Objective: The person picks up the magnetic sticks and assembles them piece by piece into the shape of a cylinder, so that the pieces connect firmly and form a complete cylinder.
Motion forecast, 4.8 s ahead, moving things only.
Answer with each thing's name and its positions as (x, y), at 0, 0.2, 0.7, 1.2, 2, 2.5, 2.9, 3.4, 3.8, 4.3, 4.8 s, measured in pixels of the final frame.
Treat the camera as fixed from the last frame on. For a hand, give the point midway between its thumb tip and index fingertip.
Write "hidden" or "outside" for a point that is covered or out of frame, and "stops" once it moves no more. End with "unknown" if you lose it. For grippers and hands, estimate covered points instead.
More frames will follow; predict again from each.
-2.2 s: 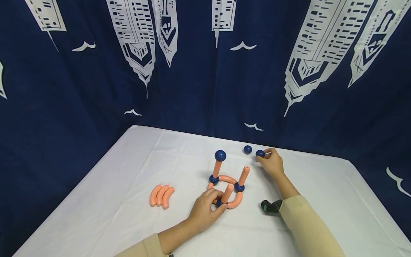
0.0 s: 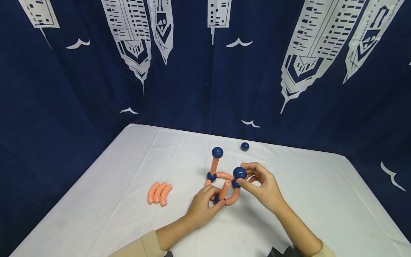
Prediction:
blue magnetic ball: (240, 173) (235, 176) (230, 179) (225, 181) (226, 181) (226, 181) (226, 179) (224, 176) (222, 174) stops
left hand: (228, 198) (228, 198) (228, 199) (228, 198) (228, 199) (228, 199) (228, 199) (226, 196) (224, 194) (222, 193) (207, 188)
right hand: (244, 174) (240, 177) (234, 181) (229, 182) (248, 186) (248, 181) (242, 183) (245, 188) (246, 191) stops

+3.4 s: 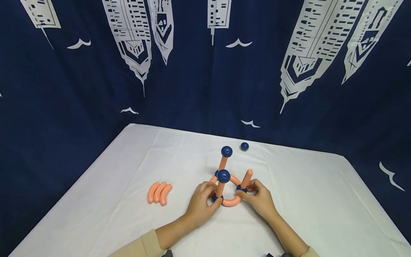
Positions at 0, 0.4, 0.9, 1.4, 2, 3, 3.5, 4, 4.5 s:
curved orange magnetic stick: (164, 194) (164, 194) (164, 194) (164, 194) (167, 189) (170, 192) (179, 181) (193, 166) (206, 156)
left hand: (225, 195) (224, 193) (221, 192) (207, 188) (172, 188) (178, 191) (190, 179) (204, 165) (217, 155)

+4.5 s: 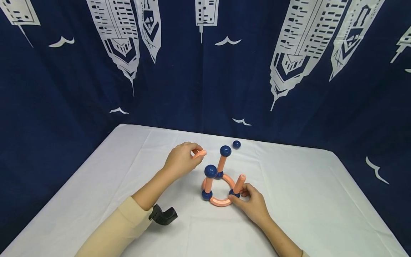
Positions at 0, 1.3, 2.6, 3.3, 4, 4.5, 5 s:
blue magnetic ball: (211, 171) (211, 171) (211, 171) (211, 171) (207, 165) (205, 163) (205, 163)
curved orange magnetic stick: (197, 155) (212, 153) (212, 155) (212, 155) (212, 152) stops
left hand: (208, 154) (221, 152) (210, 180) (215, 191) (209, 186) (207, 184) (207, 183)

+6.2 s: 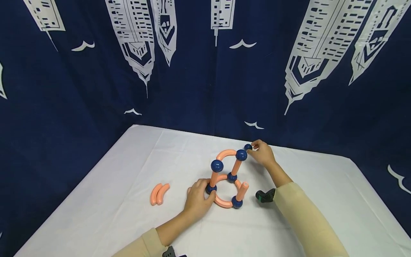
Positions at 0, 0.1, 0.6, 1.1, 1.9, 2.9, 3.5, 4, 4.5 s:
blue magnetic ball: (248, 148) (248, 148) (248, 149) (249, 156) (253, 166) (252, 175) (249, 179) stops
right hand: (255, 148) (254, 147) (251, 148) (250, 155) (255, 165) (253, 175) (250, 179) (243, 195) (241, 200)

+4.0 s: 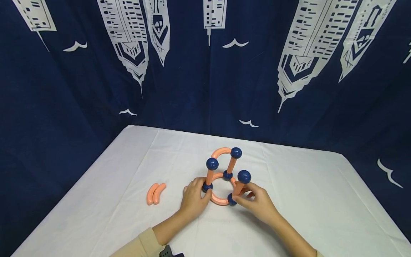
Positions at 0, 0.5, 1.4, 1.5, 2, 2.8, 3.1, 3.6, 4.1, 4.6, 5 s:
orange and blue magnetic frame: (224, 179) (224, 179) (225, 179) (226, 179) (232, 180) stops
blue magnetic ball: (213, 163) (213, 163) (213, 162) (214, 161) (220, 157) (225, 155) stops
blue magnetic ball: (244, 176) (244, 176) (244, 180) (243, 181) (241, 184) (232, 185) stops
curved orange magnetic stick: (220, 151) (220, 151) (223, 151) (224, 150) (235, 151) (242, 154) stops
left hand: (214, 184) (214, 184) (215, 182) (216, 181) (220, 178) (223, 176) (223, 176) (209, 181) (188, 186) (167, 186) (169, 190)
right hand: (238, 192) (236, 197) (236, 199) (236, 199) (235, 202) (230, 202) stops

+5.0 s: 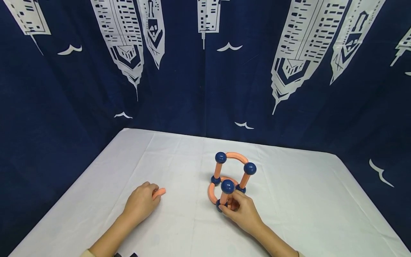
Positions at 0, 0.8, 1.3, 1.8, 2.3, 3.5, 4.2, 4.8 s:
curved orange magnetic stick: (157, 193) (163, 193) (174, 186) (195, 174) (205, 168) (214, 166) stops
left hand: (165, 193) (173, 192) (182, 185) (203, 173) (214, 166) (221, 163) stops

